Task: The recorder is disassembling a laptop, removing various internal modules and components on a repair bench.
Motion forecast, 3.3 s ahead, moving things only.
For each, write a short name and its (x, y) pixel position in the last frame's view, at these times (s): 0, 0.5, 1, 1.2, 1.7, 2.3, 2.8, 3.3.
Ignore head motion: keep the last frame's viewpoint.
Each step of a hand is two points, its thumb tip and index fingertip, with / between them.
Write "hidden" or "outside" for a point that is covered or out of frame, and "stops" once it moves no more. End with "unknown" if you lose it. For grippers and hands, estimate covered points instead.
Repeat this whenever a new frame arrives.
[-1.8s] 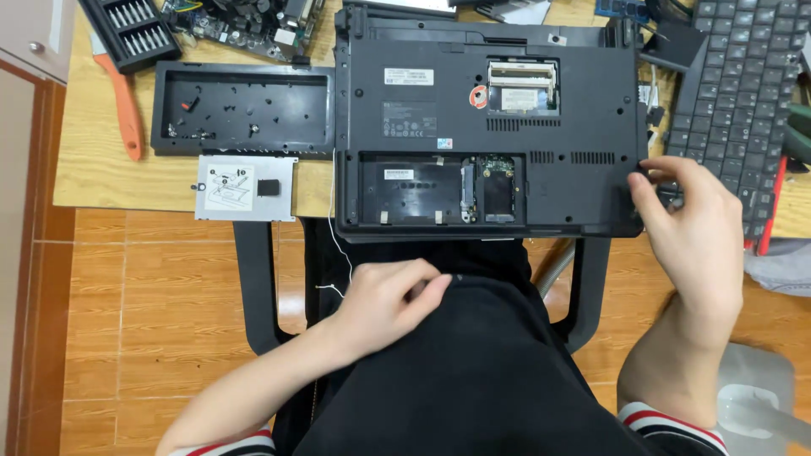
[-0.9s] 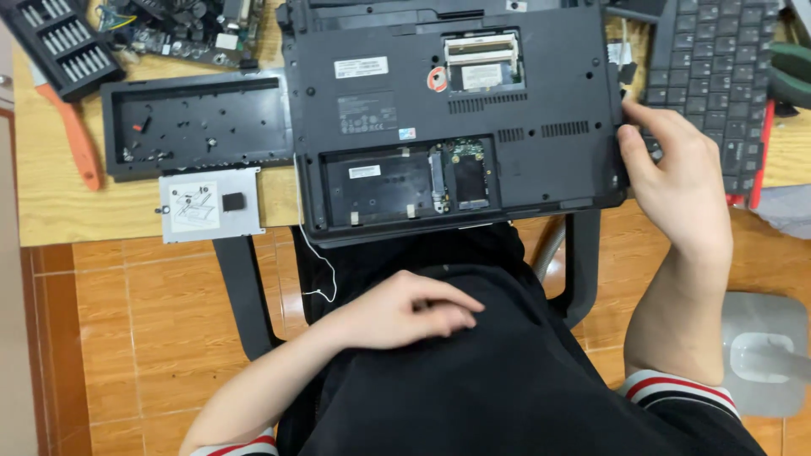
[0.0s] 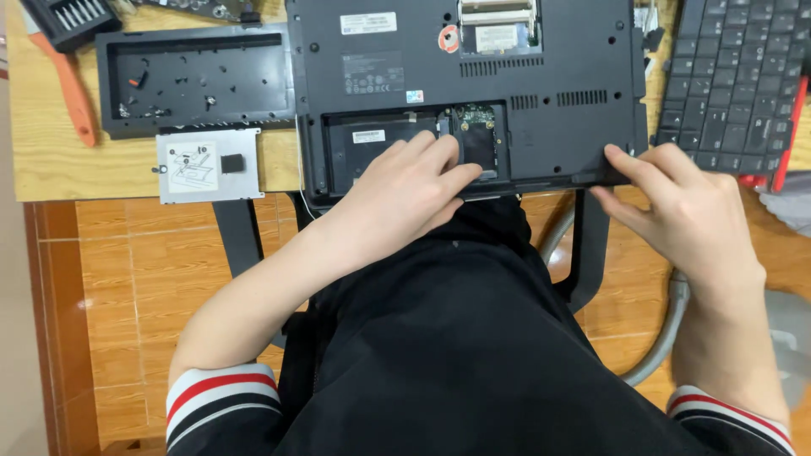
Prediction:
gray and black HP laptop: (466, 86) (466, 86) (475, 98) (466, 85) (448, 65) (423, 73) (325, 94) (287, 83)
left hand: (456, 207)/(475, 170) (421, 287)/(430, 288) (379, 201)/(431, 222) (391, 200)/(409, 205) (388, 157)/(368, 120) (362, 153)/(351, 126) (245, 137)/(213, 100) (196, 125)/(158, 83)
right hand: (599, 190)/(613, 149) (622, 153)/(622, 144) (640, 128)/(648, 109) (635, 120)/(646, 95) (616, 136)/(625, 98) (626, 105)/(619, 74) (596, 86)/(626, 44) (557, 54)/(573, 36)

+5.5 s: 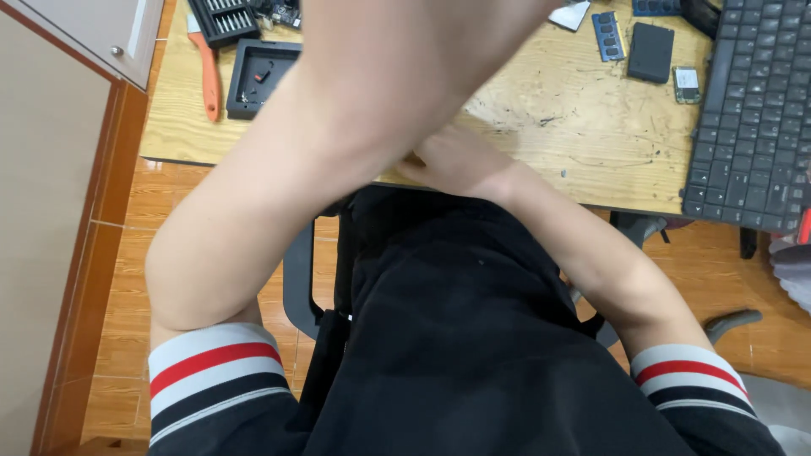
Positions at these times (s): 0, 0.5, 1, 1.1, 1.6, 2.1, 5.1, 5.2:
gray and black HP laptop: hidden (457, 97) (565, 133) (547, 140) (529, 131) (533, 140) (543, 131) (543, 131)

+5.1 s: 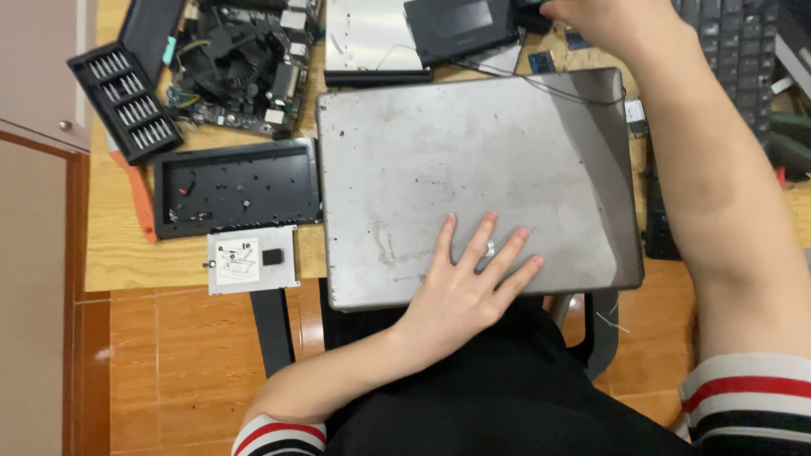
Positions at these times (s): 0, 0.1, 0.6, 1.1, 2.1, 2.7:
blue RAM stick: (541, 62) (541, 62) (550, 32) (567, 35) (620, 46) (620, 46)
left hand: (494, 286)/(536, 258) (498, 286)/(537, 257) (497, 281)/(539, 257) (490, 280)/(528, 250) (461, 310)/(465, 266) (451, 300)/(478, 278)
right hand: (553, 20)/(572, 2) (542, 57)/(577, 36) (551, 53)/(574, 30) (550, 95)/(546, 60) (507, 314)/(474, 293) (529, 290)/(490, 295)

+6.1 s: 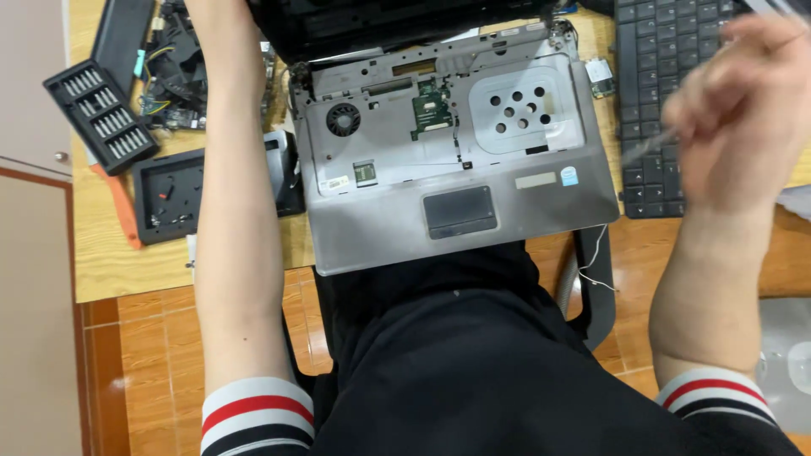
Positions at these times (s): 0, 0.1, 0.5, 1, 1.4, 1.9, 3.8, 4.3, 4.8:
slim silver precision screwdriver: (659, 139) (670, 90) (637, 89) (624, 126) (619, 75) (621, 72) (656, 193) (626, 120) (624, 126)
right hand: (753, 53)/(740, 38) (773, 21)/(770, 8) (643, 62)/(643, 42) (634, 147)/(604, 118) (628, 71)/(608, 59) (624, 77)/(607, 57) (664, 209)/(658, 184) (624, 124)/(622, 109) (618, 128)/(616, 111)

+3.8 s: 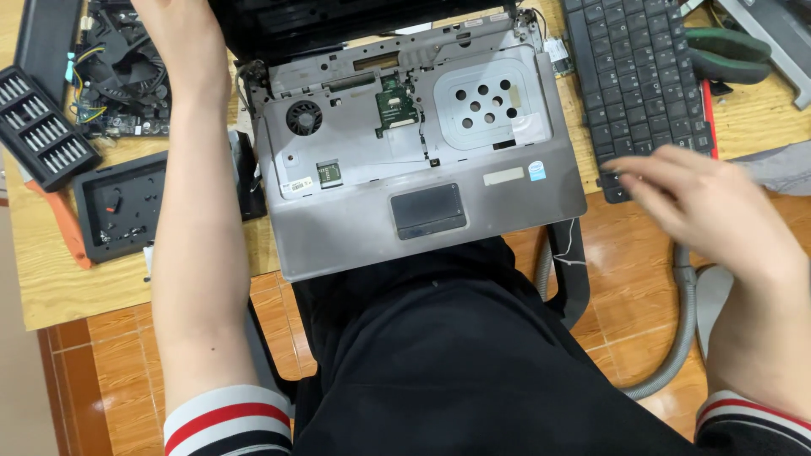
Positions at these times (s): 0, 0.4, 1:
slim silver precision screwdriver: (616, 171) (579, 105) (579, 111)
right hand: (624, 185)/(616, 162) (577, 110)/(575, 96) (572, 113)/(570, 98)

